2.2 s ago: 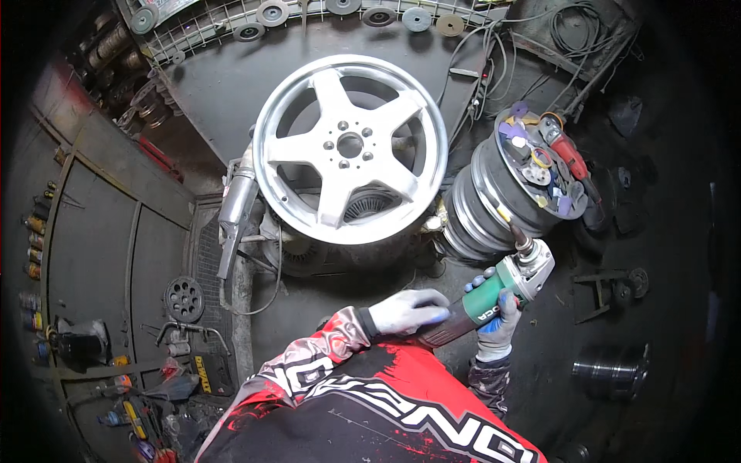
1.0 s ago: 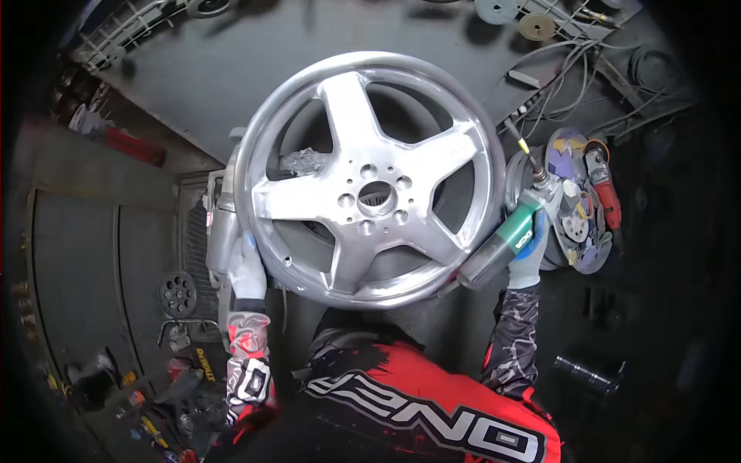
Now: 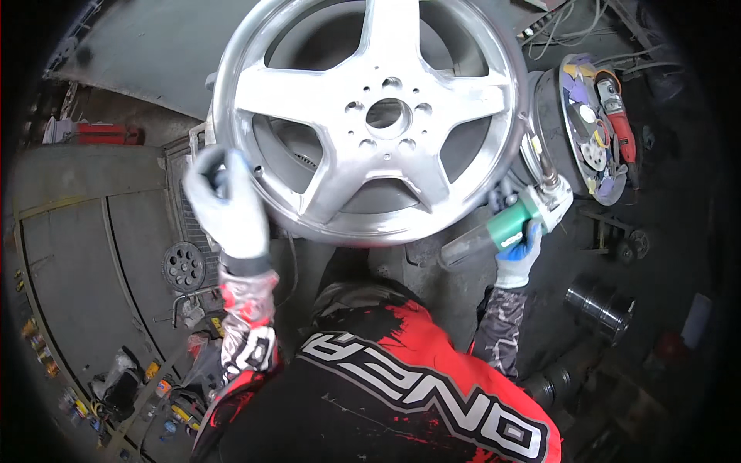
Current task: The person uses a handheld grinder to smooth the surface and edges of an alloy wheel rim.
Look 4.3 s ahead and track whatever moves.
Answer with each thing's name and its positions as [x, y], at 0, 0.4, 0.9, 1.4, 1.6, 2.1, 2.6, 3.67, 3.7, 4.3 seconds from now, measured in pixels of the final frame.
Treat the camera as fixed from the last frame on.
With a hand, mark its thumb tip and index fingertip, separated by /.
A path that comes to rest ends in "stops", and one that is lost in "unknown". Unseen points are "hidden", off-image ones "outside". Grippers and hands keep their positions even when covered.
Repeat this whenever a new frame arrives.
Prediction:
green angle grinder: [513, 223] [485, 305] [482, 366] [446, 337] [425, 324] [457, 296] [450, 294] [415, 301] [410, 301] [402, 302]
left hand: [248, 151]/[237, 147] [464, 338]/[453, 301] [453, 381]/[455, 341] [382, 315]/[406, 303] [390, 296]/[421, 296] [434, 277]/[459, 273] [420, 282]/[436, 271] [375, 287]/[398, 275] [370, 288]/[394, 276] [357, 288]/[388, 276]
right hand: [541, 222]/[522, 189] [508, 324]/[490, 277] [491, 403]/[488, 340] [425, 349]/[452, 311] [421, 336]/[436, 301] [467, 295]/[461, 269] [457, 291]/[447, 264] [421, 310]/[410, 277] [417, 310]/[406, 276] [410, 318]/[403, 275]

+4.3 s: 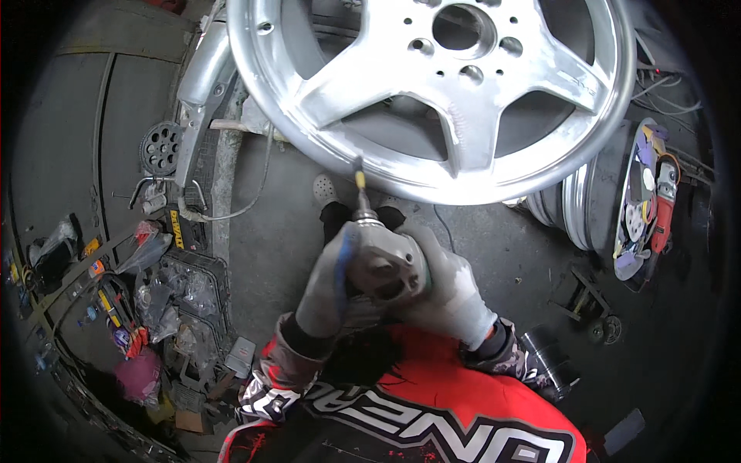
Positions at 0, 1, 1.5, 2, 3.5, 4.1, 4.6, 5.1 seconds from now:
green angle grinder: [387, 266] [403, 278] [424, 284] [410, 282] [433, 278] [416, 269] [404, 262] [401, 261]
left hand: [340, 222]/[382, 226] [357, 232]/[398, 237] [385, 237]/[420, 246] [369, 231]/[411, 239] [405, 246]/[428, 237] [383, 229]/[416, 234] [369, 223]/[407, 224] [366, 225]/[402, 228]
right hand: [386, 289]/[403, 233] [405, 291]/[417, 247] [420, 300]/[438, 255] [411, 293]/[429, 252] [438, 289]/[448, 250] [426, 279]/[432, 241] [421, 271]/[424, 235] [419, 268]/[423, 233]

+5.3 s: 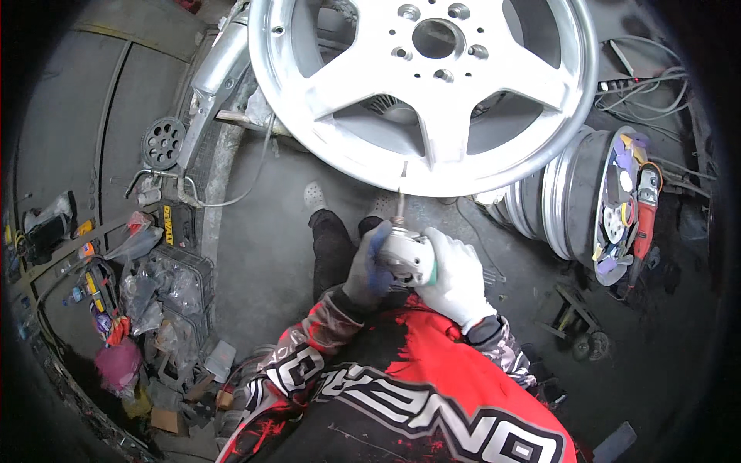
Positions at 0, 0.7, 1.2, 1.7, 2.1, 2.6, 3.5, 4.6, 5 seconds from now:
green angle grinder: [410, 258] [413, 254] [360, 235] [399, 250] [343, 227] [406, 249] [391, 243] [354, 239] [344, 234]
left hand: [376, 225]/[405, 225] [384, 212]/[416, 224] [319, 193]/[350, 196] [370, 230]/[391, 210] [308, 184]/[338, 192] [392, 221]/[400, 211] [371, 209]/[390, 210] [324, 215]/[339, 200] [315, 192]/[347, 200]
right hand: [419, 266]/[426, 231] [421, 263]/[432, 227] [376, 244]/[381, 208] [406, 264]/[414, 226] [363, 239]/[369, 205] [413, 263]/[425, 228] [394, 264]/[409, 224] [374, 254]/[381, 223] [369, 248]/[375, 216]

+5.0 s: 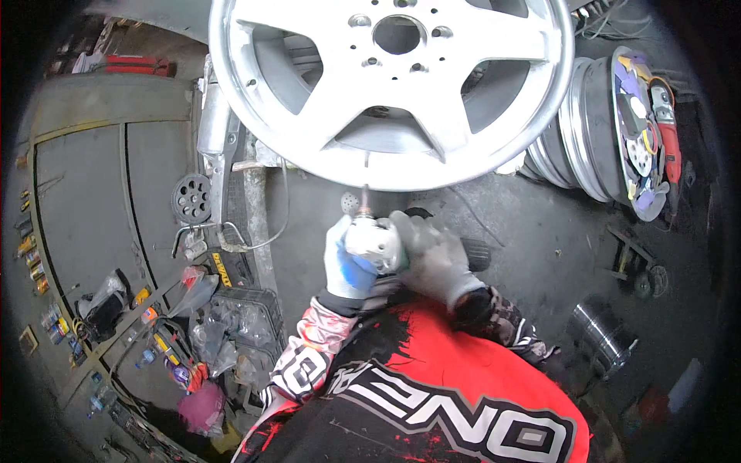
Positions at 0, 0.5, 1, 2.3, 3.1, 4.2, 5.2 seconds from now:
green angle grinder: [377, 244] [379, 248] [409, 253] [382, 256] [369, 250] [355, 240] [371, 247]
left hand: [340, 214]/[371, 212] [344, 218]/[371, 213] [376, 218]/[411, 221] [350, 227]/[382, 226] [335, 214]/[364, 218] [319, 209]/[349, 211] [333, 218]/[363, 215]
right hand: [405, 250]/[401, 219] [408, 251]/[404, 222] [429, 260]/[430, 228] [408, 262]/[407, 232] [393, 260]/[393, 228] [380, 251]/[381, 219] [402, 260]/[394, 222]

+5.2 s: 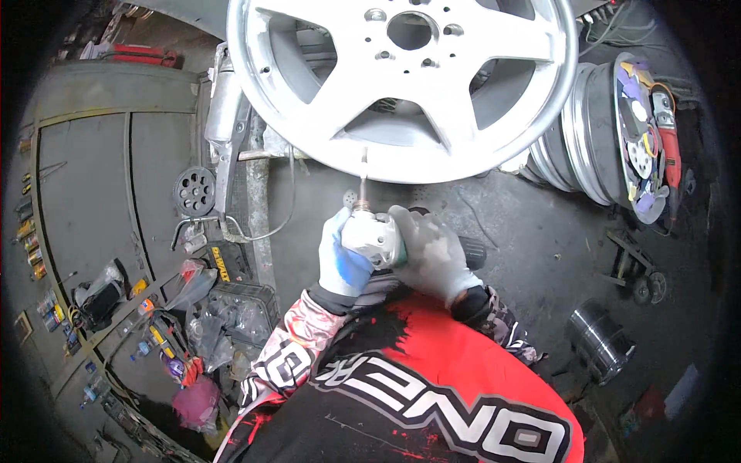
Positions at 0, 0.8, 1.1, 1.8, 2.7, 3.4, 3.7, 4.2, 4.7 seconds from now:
green angle grinder: [375, 238] [429, 248] [414, 246] [428, 248] [438, 248] [438, 255] [485, 282] [488, 278] [424, 269]
left hand: [338, 209]/[368, 206] [400, 211]/[428, 211] [382, 210]/[409, 212] [393, 208]/[422, 211] [411, 202]/[437, 211] [400, 233]/[420, 222] [445, 313]/[467, 260] [454, 303]/[455, 272] [450, 241]/[463, 247]
right hand: [405, 253]/[399, 215] [432, 260]/[442, 223] [416, 258]/[425, 220] [425, 263]/[437, 223] [425, 265]/[446, 227] [402, 276]/[442, 230] [463, 294]/[507, 252] [502, 269]/[525, 240] [424, 261]/[465, 246]

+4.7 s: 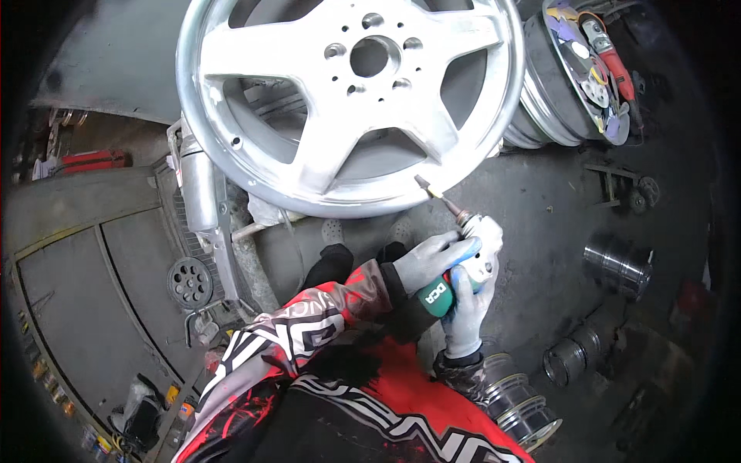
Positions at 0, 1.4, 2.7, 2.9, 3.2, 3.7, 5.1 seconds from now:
green angle grinder: [456, 278] [428, 284] [408, 281] [385, 283] [382, 278] [431, 270] [460, 250]
left hand: [470, 243]/[481, 243] [434, 249]/[454, 258] [397, 260]/[422, 264] [369, 264]/[397, 263] [364, 258]/[391, 255] [407, 238]/[439, 241] [436, 225]/[465, 228]
right hand: [454, 270]/[483, 241] [407, 284]/[452, 260] [366, 290]/[424, 267] [344, 300]/[400, 269] [339, 302]/[397, 264] [392, 274]/[452, 254] [423, 267]/[480, 234]

